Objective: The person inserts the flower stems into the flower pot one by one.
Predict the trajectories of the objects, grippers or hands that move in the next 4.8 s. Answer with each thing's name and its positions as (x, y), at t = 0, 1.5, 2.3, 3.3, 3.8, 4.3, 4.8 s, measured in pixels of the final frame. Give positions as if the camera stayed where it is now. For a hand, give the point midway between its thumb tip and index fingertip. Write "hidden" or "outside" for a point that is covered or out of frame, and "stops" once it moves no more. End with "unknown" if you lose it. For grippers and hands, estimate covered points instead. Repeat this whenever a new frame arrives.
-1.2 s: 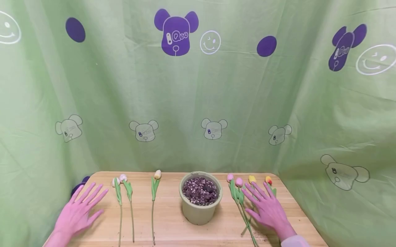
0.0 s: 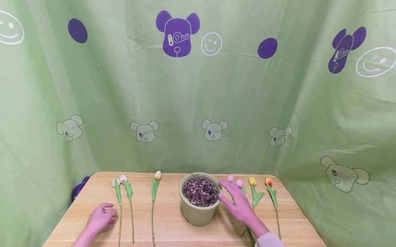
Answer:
white tulip: (121, 206) (122, 207) (120, 206) (124, 196) (133, 184) (152, 173) (169, 156)
left hand: (127, 206) (135, 213) (132, 211) (135, 202) (144, 193) (164, 182) (181, 166)

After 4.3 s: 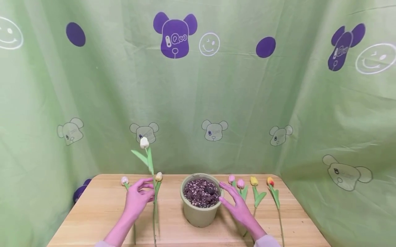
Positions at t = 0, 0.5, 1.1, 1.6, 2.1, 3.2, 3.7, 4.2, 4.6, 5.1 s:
white tulip: (153, 174) (169, 157) (186, 153) (197, 154) (205, 157) (207, 161) (213, 162) stops
left hand: (165, 184) (182, 167) (199, 162) (210, 162) (217, 164) (220, 169) (223, 173) stops

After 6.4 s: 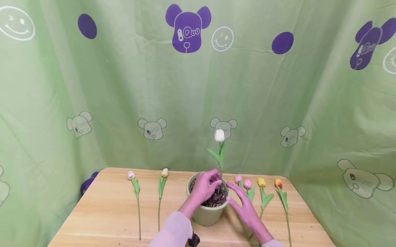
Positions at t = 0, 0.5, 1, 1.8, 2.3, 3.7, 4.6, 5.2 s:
left hand: (231, 179) (231, 179) (229, 175) (198, 172) (169, 181) (149, 202) (150, 202) (151, 199)

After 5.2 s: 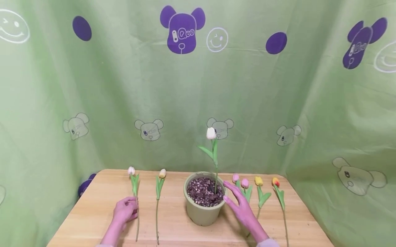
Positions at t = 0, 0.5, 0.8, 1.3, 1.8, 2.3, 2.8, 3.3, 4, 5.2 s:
pale pink tulip: (136, 198) (137, 191) (137, 190) (144, 187) (153, 176) (165, 158) (176, 151) (187, 152) (191, 151) (195, 149)
left hand: (148, 200) (149, 196) (149, 195) (155, 192) (166, 181) (178, 165) (189, 158) (200, 159) (206, 158) (209, 160)

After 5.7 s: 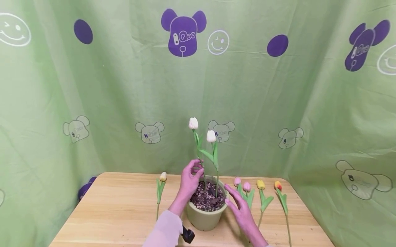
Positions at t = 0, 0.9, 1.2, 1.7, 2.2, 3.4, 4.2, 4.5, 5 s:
pale pink tulip: (200, 155) (200, 156) (201, 155) (203, 154) (203, 156) (207, 160) stops
left hand: (213, 165) (212, 167) (214, 167) (216, 169) (216, 171) (216, 176) stops

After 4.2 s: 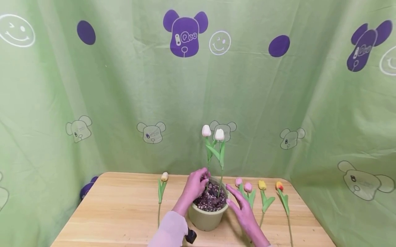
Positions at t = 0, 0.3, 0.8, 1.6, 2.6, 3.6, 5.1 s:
cream and peach tulip: (160, 204) (160, 204) (160, 204) (160, 204) (160, 204) (161, 205) (165, 192)
left hand: (219, 178) (218, 178) (219, 175) (218, 173) (184, 176) (169, 204) (173, 196)

